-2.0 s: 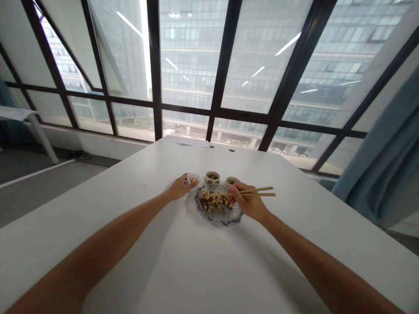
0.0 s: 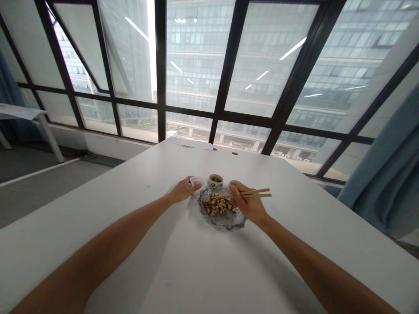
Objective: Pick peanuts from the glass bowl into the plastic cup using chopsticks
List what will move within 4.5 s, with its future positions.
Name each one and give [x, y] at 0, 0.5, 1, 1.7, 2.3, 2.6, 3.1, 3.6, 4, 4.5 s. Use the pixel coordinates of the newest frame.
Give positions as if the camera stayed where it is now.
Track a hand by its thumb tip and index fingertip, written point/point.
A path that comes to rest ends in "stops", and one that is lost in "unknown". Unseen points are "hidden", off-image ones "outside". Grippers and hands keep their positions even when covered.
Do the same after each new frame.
pair of wooden chopsticks: [241, 194] [258, 195] [270, 192] [251, 182] [256, 198] [258, 200] [263, 202] [248, 201] [248, 201] [244, 200]
left hand: [201, 184]/[197, 181] [201, 184]/[196, 179] [216, 180]/[213, 167] [216, 183]/[215, 170] [202, 175]/[199, 171] [199, 182]/[193, 173] [200, 183]/[194, 175] stops
right hand: [230, 186]/[232, 198] [258, 183]/[250, 194] [267, 179]/[257, 189] [245, 173]/[242, 181] [246, 188]/[246, 202] [250, 191]/[249, 204] [254, 190]/[249, 203] [234, 195]/[238, 204] [235, 194]/[239, 205] [228, 195]/[234, 202]

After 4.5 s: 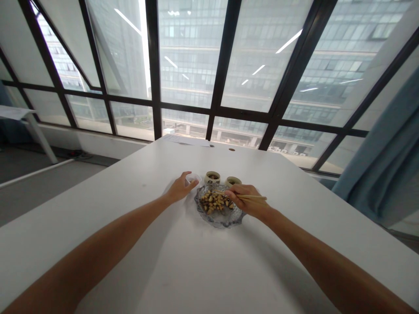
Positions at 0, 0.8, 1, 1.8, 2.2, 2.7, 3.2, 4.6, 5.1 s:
pair of wooden chopsticks: [241, 196] [243, 195] [245, 196] [270, 201] [270, 203] [279, 198] [268, 193] [264, 196] [255, 203]
left hand: [197, 181]/[191, 174] [197, 181]/[191, 174] [197, 181]/[191, 174] [198, 185]/[193, 172] [197, 179]/[191, 171] [239, 188]/[236, 173] [237, 191]/[235, 170] [197, 181]/[190, 172] [197, 182]/[190, 172]
right hand: [225, 191]/[231, 199] [230, 188]/[234, 199] [232, 189]/[234, 200] [265, 186]/[254, 196] [258, 192]/[253, 200] [269, 186]/[264, 193] [259, 187]/[257, 194] [259, 183]/[253, 196] [260, 190]/[251, 201]

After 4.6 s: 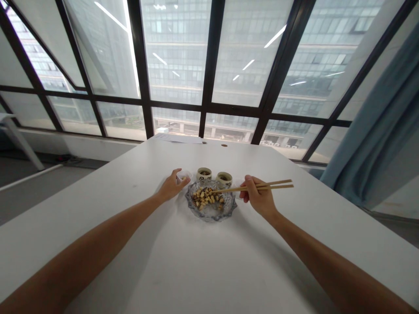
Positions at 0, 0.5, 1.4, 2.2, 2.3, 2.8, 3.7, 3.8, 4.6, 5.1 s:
pair of wooden chopsticks: [252, 188] [245, 196] [246, 196] [255, 190] [257, 189] [246, 171] [251, 188] [248, 187] [240, 189] [246, 193]
left hand: [189, 179]/[181, 170] [189, 179]/[181, 170] [189, 181]/[183, 167] [198, 175]/[193, 161] [206, 176]/[202, 162] [208, 178]/[205, 162] [196, 172]/[194, 166] [189, 173]/[187, 166] [185, 176]/[179, 169] [186, 176]/[179, 170]
right hand: [246, 175]/[242, 189] [248, 183]/[241, 194] [250, 184]/[241, 194] [259, 178]/[248, 187] [261, 177]/[251, 186] [242, 160]/[238, 170] [241, 175]/[243, 193] [235, 178]/[238, 193] [230, 180]/[229, 191] [249, 180]/[242, 191]

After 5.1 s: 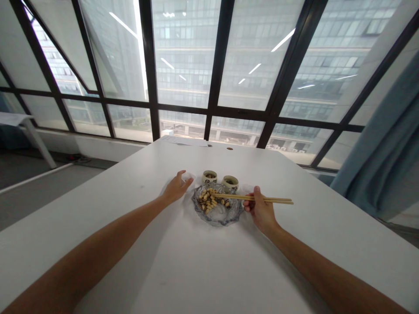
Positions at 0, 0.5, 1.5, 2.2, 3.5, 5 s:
pair of wooden chopsticks: [253, 198] [255, 199] [254, 206] [245, 175] [259, 189] [254, 188]
left hand: [192, 179]/[185, 172] [192, 179]/[184, 174] [191, 180]/[184, 173] [211, 174]/[208, 166] [190, 177]/[185, 174] [195, 185]/[189, 173]
right hand: [256, 185]/[248, 195] [259, 186]/[249, 197] [253, 195]/[243, 204] [240, 166]/[235, 174] [244, 183]/[247, 196] [258, 174]/[246, 187]

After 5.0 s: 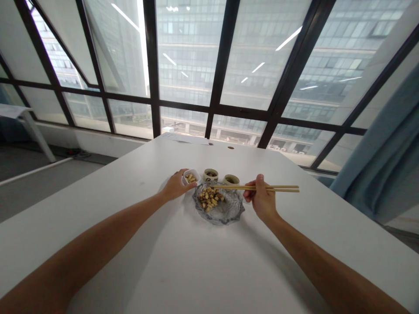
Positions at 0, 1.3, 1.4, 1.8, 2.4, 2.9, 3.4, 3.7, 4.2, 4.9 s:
pair of wooden chopsticks: [255, 188] [281, 180] [281, 180] [274, 180] [263, 185] [255, 186] [254, 190] [253, 194] [257, 189] [262, 184]
left hand: [196, 183]/[190, 171] [236, 189]/[235, 169] [236, 189]/[236, 169] [235, 188]/[234, 169] [209, 169]/[209, 164] [188, 175]/[183, 170] [191, 178]/[185, 172] [191, 178]/[185, 172] [191, 178]/[185, 172] [194, 181]/[190, 171]
right hand: [260, 174]/[247, 186] [286, 166]/[270, 177] [286, 167]/[269, 177] [270, 169]/[260, 178] [256, 172]/[250, 189] [244, 177]/[240, 187] [239, 184]/[241, 195] [236, 190]/[241, 202] [242, 181]/[243, 194] [253, 173]/[246, 184]

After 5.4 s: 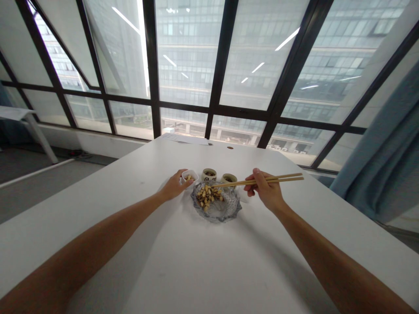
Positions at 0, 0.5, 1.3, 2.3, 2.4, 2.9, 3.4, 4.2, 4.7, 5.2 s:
pair of wooden chopsticks: [259, 181] [273, 176] [268, 178] [273, 177] [260, 183] [249, 187] [251, 189] [252, 190] [261, 179] [257, 179]
left hand: [192, 180]/[188, 172] [226, 178]/[222, 165] [233, 187]/[234, 168] [202, 167]/[200, 162] [192, 168]/[189, 163] [188, 175]/[185, 171] [189, 175]/[185, 170] [188, 175]/[186, 171] [192, 178]/[185, 170] [193, 180]/[186, 170]
right hand: [254, 168]/[247, 180] [269, 163]/[262, 174] [259, 168]/[256, 179] [259, 166]/[253, 182] [247, 171]/[245, 189] [235, 179]/[234, 190] [236, 181]/[235, 194] [239, 181]/[239, 195] [258, 165]/[249, 179] [261, 164]/[254, 177]

